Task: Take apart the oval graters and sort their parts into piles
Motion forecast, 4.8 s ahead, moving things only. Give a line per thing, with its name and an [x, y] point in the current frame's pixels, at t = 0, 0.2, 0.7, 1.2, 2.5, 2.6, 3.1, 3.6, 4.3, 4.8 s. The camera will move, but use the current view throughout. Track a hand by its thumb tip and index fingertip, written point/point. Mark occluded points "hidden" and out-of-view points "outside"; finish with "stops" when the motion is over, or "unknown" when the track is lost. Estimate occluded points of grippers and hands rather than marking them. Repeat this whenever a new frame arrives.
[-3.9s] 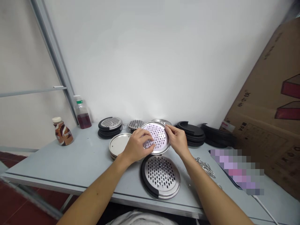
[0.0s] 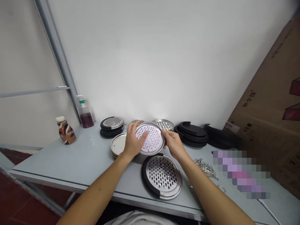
small perforated metal disc: [150, 138] [153, 135] [155, 135] [127, 111] [140, 123] stops
shallow metal tray: [150, 139] [153, 134] [155, 131] [161, 132] [125, 144] stops
perforated metal grater lid: [164, 176] [164, 176] [164, 176] [164, 176] [164, 176] [164, 176] [164, 169] [165, 166] [180, 136] [178, 131]
shallow cream-backed metal tray: hidden hidden hidden hidden hidden hidden hidden hidden [179, 138] [174, 131]
black oval holder with white dot: [161, 177] [161, 177] [161, 177] [161, 177] [161, 177] [161, 177] [161, 169] [162, 168] [158, 176] [161, 175]
left hand: [147, 131]/[142, 122] [155, 143]/[153, 127] [157, 145]/[150, 124] [135, 117]/[121, 107] [124, 136]/[126, 131] [123, 137]/[126, 132] [134, 133]/[136, 130] [152, 156]/[151, 148] [147, 161]/[143, 157] [151, 159]/[152, 149]
right hand: [162, 129]/[162, 139] [166, 129]/[162, 135] [166, 136]/[164, 126] [177, 124]/[174, 122] [160, 155]/[160, 152] [159, 158]/[159, 154] [162, 157]/[158, 147] [162, 151]/[157, 143] [181, 127]/[179, 126] [167, 131]/[164, 129]

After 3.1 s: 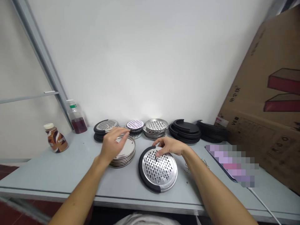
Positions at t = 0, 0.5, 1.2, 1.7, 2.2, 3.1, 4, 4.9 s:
perforated metal grater lid: [159, 168] [160, 166] [173, 134] [171, 130] [165, 132] [161, 137] stops
shallow cream-backed metal tray: hidden hidden [173, 137] [168, 130] [162, 133] [157, 137] stops
black oval holder with white dot: [157, 169] [157, 168] [154, 176] stops
left hand: [128, 135]/[131, 132] [147, 157]/[147, 149] [143, 162]/[139, 158] [147, 160]/[147, 150] [172, 147]/[171, 127] [161, 146]/[157, 127] [158, 144]/[158, 127] [160, 151]/[155, 125]
right hand: [157, 157]/[153, 147] [157, 151]/[152, 144] [175, 125]/[173, 124] [161, 131]/[159, 129] [166, 126]/[157, 125] [165, 123]/[155, 127] [161, 127]/[159, 119] [163, 132]/[152, 128]

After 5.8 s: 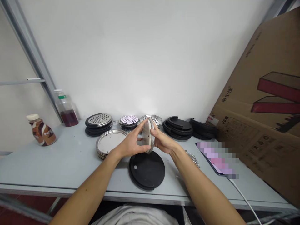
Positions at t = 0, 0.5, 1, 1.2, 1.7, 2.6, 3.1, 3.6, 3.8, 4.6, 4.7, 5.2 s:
perforated metal grater lid: [151, 135] [151, 135] [152, 134] [152, 132] [151, 129] [147, 134] [143, 136] [140, 133] [142, 133] [162, 146] [159, 146] [155, 155]
shallow cream-backed metal tray: [147, 136] [148, 136] [147, 135] [147, 133] [148, 131] [149, 133] [146, 135] [143, 133] [144, 133] [161, 148] [158, 148] [150, 156]
left hand: [150, 147]/[149, 119] [147, 149]/[150, 121] [151, 146]/[150, 120] [151, 147]/[149, 120] [148, 133]/[143, 118] [137, 123]/[154, 126] [136, 126]/[149, 126] [132, 122]/[149, 124] [131, 120]/[147, 123] [154, 140]/[155, 130] [154, 139]/[154, 130] [152, 146]/[151, 131]
right hand: [150, 129]/[149, 118] [149, 134]/[149, 116] [153, 132]/[147, 119] [156, 123]/[143, 125] [160, 119]/[145, 121] [156, 123]/[152, 126] [147, 128]/[149, 118] [138, 139]/[142, 120] [147, 129]/[150, 117] [173, 123]/[155, 123] [166, 127]/[152, 125] [150, 154]/[152, 129]

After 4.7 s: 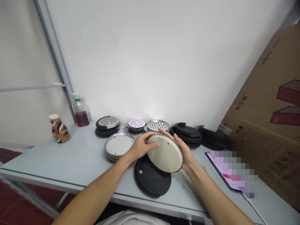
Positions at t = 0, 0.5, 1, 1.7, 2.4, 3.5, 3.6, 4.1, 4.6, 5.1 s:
perforated metal grater lid: [166, 151] [162, 159] [159, 160] [152, 164] [160, 158] [167, 122] stops
shallow cream-backed metal tray: [165, 153] [157, 160] [156, 162] [153, 162] [143, 157] [152, 131] [156, 133] [159, 138] [127, 145] [122, 141]
small perforated metal disc: hidden hidden hidden hidden [143, 157] [152, 130] [156, 133] [152, 126] [131, 119] [138, 123]
left hand: [161, 144]/[161, 134] [159, 151]/[159, 136] [158, 150]/[160, 138] [157, 150]/[158, 140] [137, 140]/[142, 134] [151, 132]/[146, 118] [155, 134]/[151, 120] [152, 125]/[147, 114] [127, 113]/[126, 113] [138, 125]/[134, 120]
right hand: [173, 132]/[159, 129] [157, 158]/[159, 133] [155, 170]/[159, 139] [154, 164]/[158, 140] [171, 150]/[170, 134] [169, 126]/[164, 128] [169, 128]/[164, 132] [171, 129]/[168, 132] [138, 151]/[138, 137] [137, 152]/[130, 144]

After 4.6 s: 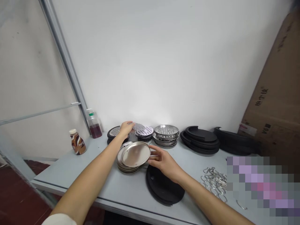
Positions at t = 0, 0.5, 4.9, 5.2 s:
shallow cream-backed metal tray: [136, 154] [126, 152] stops
small perforated metal disc: [139, 128] [147, 131] [142, 131] [142, 131]
perforated metal grater lid: [117, 131] [117, 131] [184, 145] [174, 138]
gold-rimmed metal tray: hidden hidden [181, 146] [174, 142]
left hand: [135, 122]/[134, 122] [146, 133]/[142, 129] [189, 171]/[180, 132] [163, 139]/[162, 132]
right hand: [147, 161]/[147, 146] [146, 162]/[139, 154] [181, 134]/[169, 137] [183, 133]/[178, 133]

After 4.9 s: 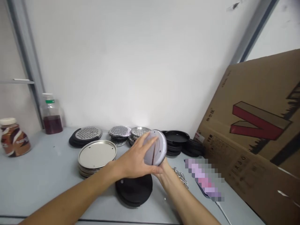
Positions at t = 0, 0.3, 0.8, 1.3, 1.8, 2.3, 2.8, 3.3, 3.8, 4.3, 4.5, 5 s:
perforated metal grater lid: [158, 149] [149, 141] [153, 146] [150, 147] [142, 156] [146, 147] [147, 154] [147, 154] [154, 145] [152, 132] [146, 129] [146, 131]
gold-rimmed metal tray: [155, 149] [148, 145] [154, 148] [146, 147] [144, 156] [145, 149] [144, 154] [143, 153] [126, 138] [107, 127] [110, 128] [131, 143]
small perforated metal disc: hidden hidden hidden hidden hidden hidden hidden hidden [125, 139] [107, 128] [110, 130] [131, 142]
left hand: [159, 173]/[156, 136] [139, 142]/[139, 134] [140, 146]/[141, 139] [142, 148]/[146, 139] [135, 139]/[148, 142] [142, 145]/[136, 135] [142, 148]/[142, 139] [146, 157]/[148, 140] [119, 128]/[124, 128] [100, 126]/[95, 120] [108, 128]/[104, 121] [127, 138]/[126, 131]
right hand: [156, 138]/[145, 140] [158, 137]/[153, 136] [169, 157]/[152, 132] [144, 168]/[152, 131] [147, 147]/[149, 137] [153, 143]/[154, 138] [151, 143]/[143, 137] [149, 147]/[147, 134] [171, 135]/[155, 134] [161, 131]/[155, 129] [153, 129]/[152, 127] [153, 132]/[149, 136]

